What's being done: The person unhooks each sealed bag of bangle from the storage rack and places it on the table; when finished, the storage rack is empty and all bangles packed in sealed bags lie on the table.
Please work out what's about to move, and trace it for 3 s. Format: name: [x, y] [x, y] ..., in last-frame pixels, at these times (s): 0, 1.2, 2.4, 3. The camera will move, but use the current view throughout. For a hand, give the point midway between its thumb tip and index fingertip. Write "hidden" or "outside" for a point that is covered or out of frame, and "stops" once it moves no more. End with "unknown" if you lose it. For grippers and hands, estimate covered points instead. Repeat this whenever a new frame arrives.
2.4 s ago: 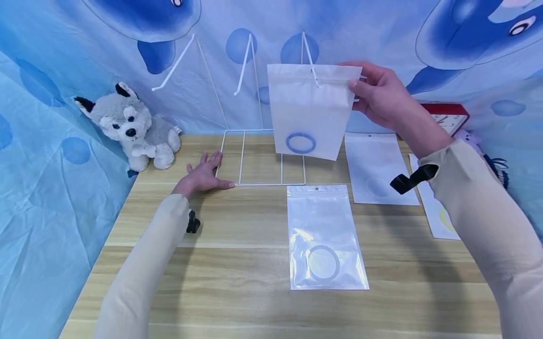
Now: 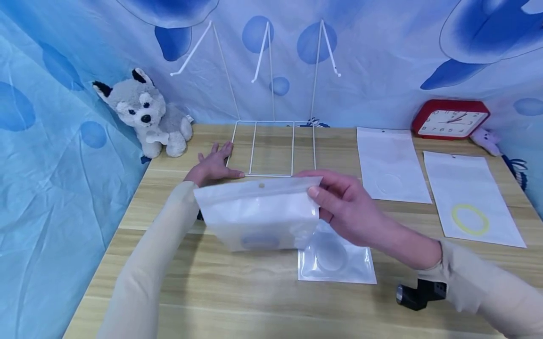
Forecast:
sealed bag with blue bangle: [259, 217] [258, 232] [261, 228] hidden
right hand: [297, 185] [277, 186] [281, 181] unknown

